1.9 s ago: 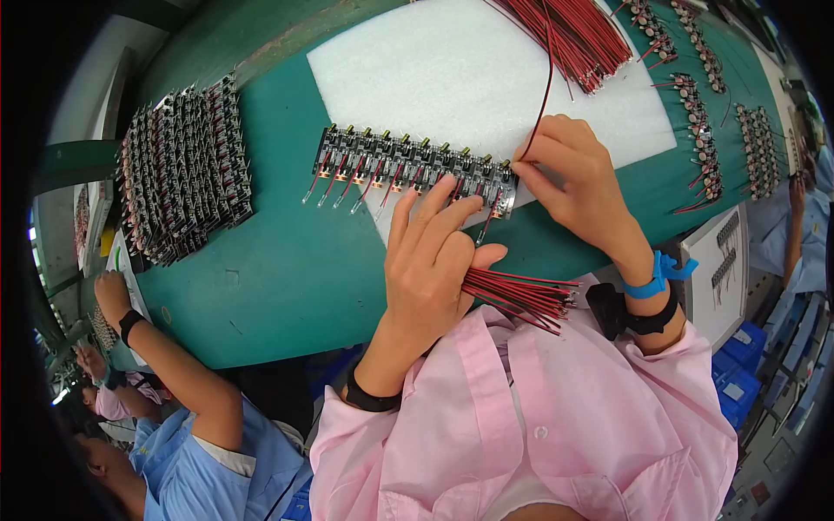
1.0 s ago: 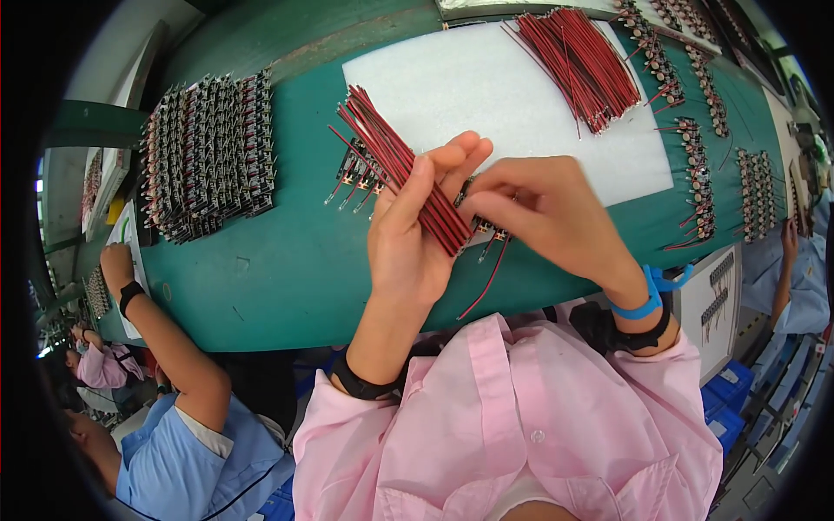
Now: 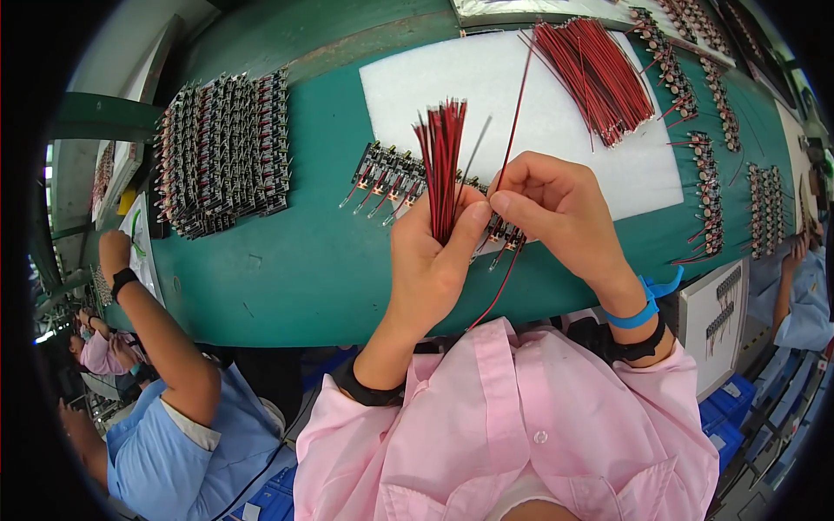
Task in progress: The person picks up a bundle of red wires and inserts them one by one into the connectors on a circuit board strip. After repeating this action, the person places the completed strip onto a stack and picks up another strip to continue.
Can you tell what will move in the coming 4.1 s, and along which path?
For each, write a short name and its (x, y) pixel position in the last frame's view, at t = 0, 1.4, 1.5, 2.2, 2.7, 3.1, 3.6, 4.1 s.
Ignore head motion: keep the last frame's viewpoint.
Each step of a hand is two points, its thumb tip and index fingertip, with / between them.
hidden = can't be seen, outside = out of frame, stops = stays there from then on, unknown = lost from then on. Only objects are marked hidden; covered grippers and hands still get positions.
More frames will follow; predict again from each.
hand-sized bundle of red wires: (443, 169) (377, 251) (376, 251) (329, 197) (388, 186) (382, 175) (435, 185) (403, 216)
single red wire: (516, 117) (566, 134) (566, 137) (496, 280) (490, 283) stops
single red wire: hidden hidden hidden hidden hidden (489, 98) (494, 98) (541, 127)
left hand: (486, 205)/(485, 214) (415, 242)/(422, 265) (415, 242)/(422, 265) (361, 209)/(395, 236) (403, 172)/(450, 158) (426, 200)/(455, 201) (459, 218)/(463, 221) (437, 229)/(443, 228)
right hand: (500, 196)/(503, 201) (529, 195)/(533, 192) (530, 196)/(534, 192) (541, 217)/(531, 206) (460, 215)/(467, 217) (481, 193)/(484, 201) (477, 212)/(485, 213) (513, 185)/(519, 186)

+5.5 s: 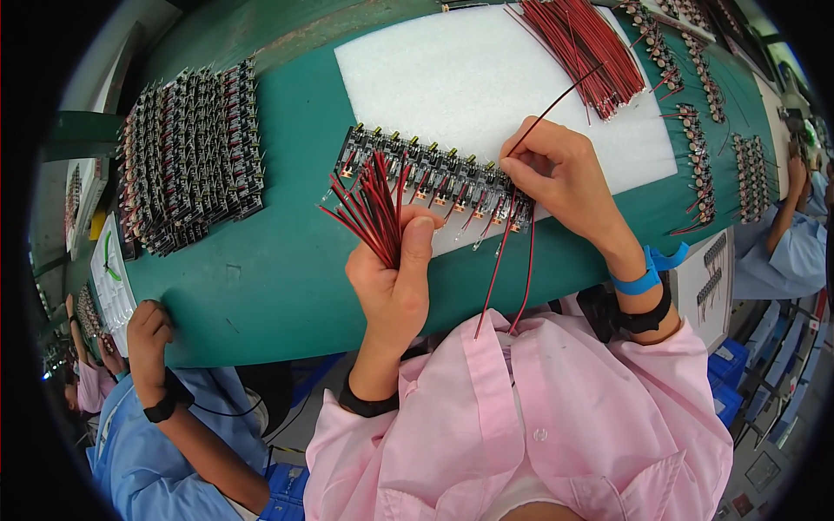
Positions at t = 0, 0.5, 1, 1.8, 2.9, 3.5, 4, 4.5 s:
hand-sized bundle of red wires: hidden hidden hidden (368, 182) (418, 170) (321, 270) (331, 278) hidden
single red wire: (553, 104) (555, 109) (534, 159) (486, 261) stops
single red wire: hidden hidden hidden hidden (475, 74) (506, 71) (517, 76) (529, 95)
right hand: (509, 162)/(513, 162) (510, 163)/(512, 161) (510, 169)/(510, 163) (478, 181)/(477, 180) (463, 192)/(473, 193) (494, 152)/(505, 152) (492, 155)/(500, 154) (497, 165)/(500, 158)

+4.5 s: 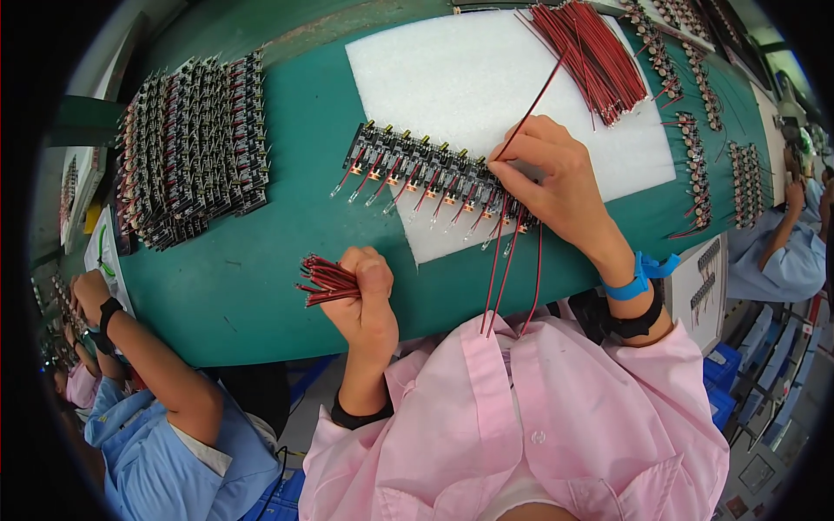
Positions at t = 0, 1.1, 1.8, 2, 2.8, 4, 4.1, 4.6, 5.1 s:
hand-sized bundle of red wires: hidden (284, 84) (322, 57) (389, 46) (414, 58) (369, 43) (368, 45) (339, 43) (319, 47)
single red wire: (537, 99) (468, 248) stops
single red wire: hidden hidden outside outside (477, 13) (496, 74) (496, 75) (513, 96) (467, 241)
right hand: (504, 166)/(507, 160) (457, 104)/(458, 105) (449, 56)/(448, 72) (460, 49)/(455, 62) (454, 105)/(466, 110) (485, 157)/(498, 151) (485, 156)/(497, 152) (490, 163)/(492, 154) (499, 181)/(480, 170)

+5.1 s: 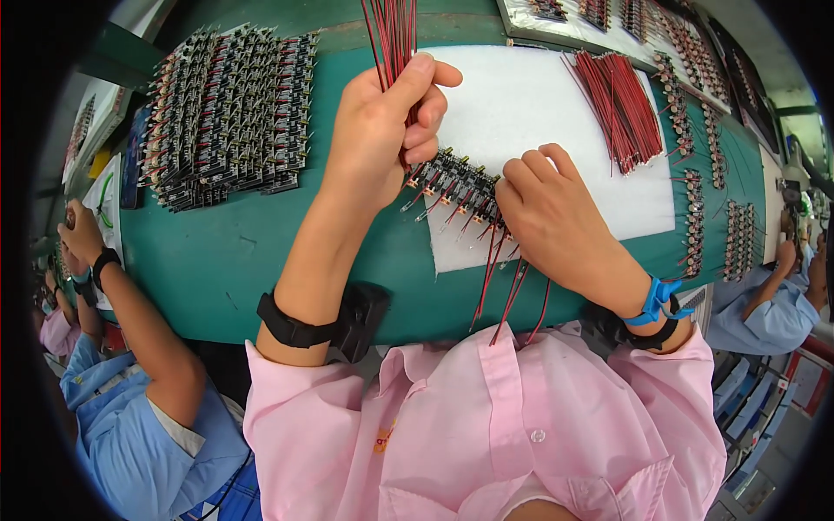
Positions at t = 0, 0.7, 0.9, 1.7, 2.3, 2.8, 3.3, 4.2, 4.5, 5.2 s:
hand-sized bundle of red wires: (394, 49) (414, 89) (398, 83) (460, 62) (422, 59) (427, 63) (427, 64) (414, 92) (423, 88) (431, 58)
single red wire: hidden hidden (451, 31) (542, 44) (511, 86) (515, 91) (519, 98) (449, 257) stops
left hand: (428, 57)/(457, 84) (434, 60)/(486, 70) (417, 59)/(465, 73) (489, 109)/(484, 123) (468, 74)/(463, 88) (473, 77)/(466, 95) (473, 80)/(461, 105) (435, 63)/(482, 79) (442, 68)/(494, 78) (467, 80)/(491, 95)
right hand: (523, 208)/(508, 195) (466, 132)/(479, 143) (483, 131)/(493, 138) (503, 102)/(512, 116) (497, 165)/(506, 167) (496, 161)/(506, 165) (496, 162)/(507, 166) (479, 138)/(486, 137) (460, 131)/(471, 142) (485, 116)/(501, 129)

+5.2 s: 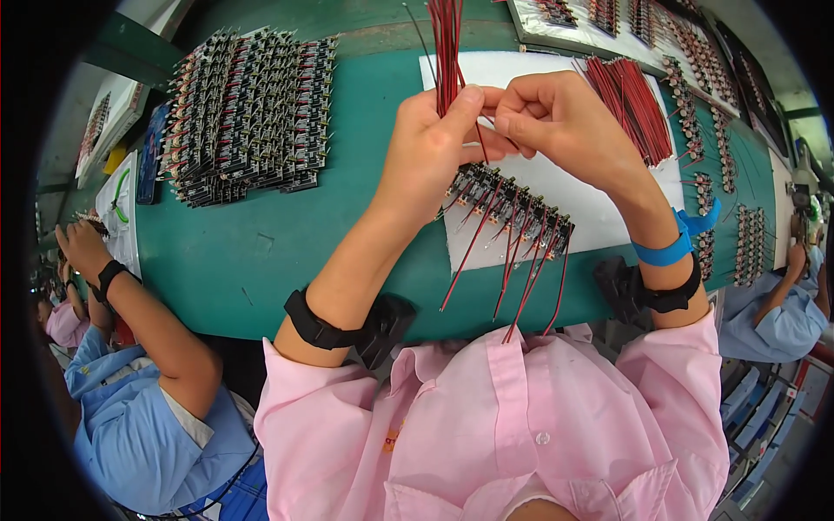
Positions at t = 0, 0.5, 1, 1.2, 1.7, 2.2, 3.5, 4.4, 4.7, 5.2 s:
hand-sized bundle of red wires: (448, 63) (465, 56) (374, 56) (276, 70) (62, 266) (456, 56) (449, 77) (404, 77) stops
single red wire: hidden (530, 41) (542, 26) (538, 27) (546, 14) outside (544, 52) (522, 94) (532, 97) (504, 93)
left hand: (482, 83)/(506, 99) (511, 108)/(500, 118) (440, 55)/(459, 78) (348, 56)/(427, 70) (52, 252)/(131, 205) (507, 98)/(485, 131) (497, 123)/(490, 128) (467, 86)/(454, 106) stops
right hand: (500, 119)/(515, 131) (525, 81)/(530, 91) (537, 69)/(536, 82) (535, 67)/(535, 80) (581, 44)/(578, 52) (531, 72)/(531, 86) (509, 104)/(511, 116) (505, 154)/(514, 160) (502, 158)/(514, 165) (493, 155)/(507, 162)

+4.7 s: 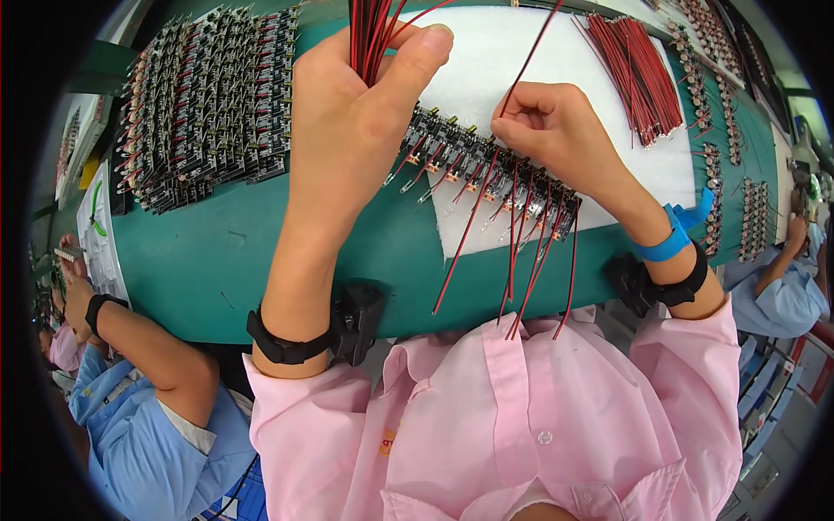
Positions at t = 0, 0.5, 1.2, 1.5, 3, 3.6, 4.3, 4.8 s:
hand-sized bundle of red wires: (370, 39) (372, 38) hidden hidden (365, 41) (397, 15) (392, 54) (379, 49)
single red wire: (530, 55) (497, 50) (504, 84) (526, 110) (506, 87) (480, 155) (447, 240) (447, 240)
right hand: (497, 125)/(510, 132) (486, 121)/(503, 129) (491, 121)/(503, 122) (492, 122)/(497, 118) (490, 123)/(495, 116) (494, 130)/(499, 123) (469, 90)/(480, 93) (449, 95)/(471, 106)

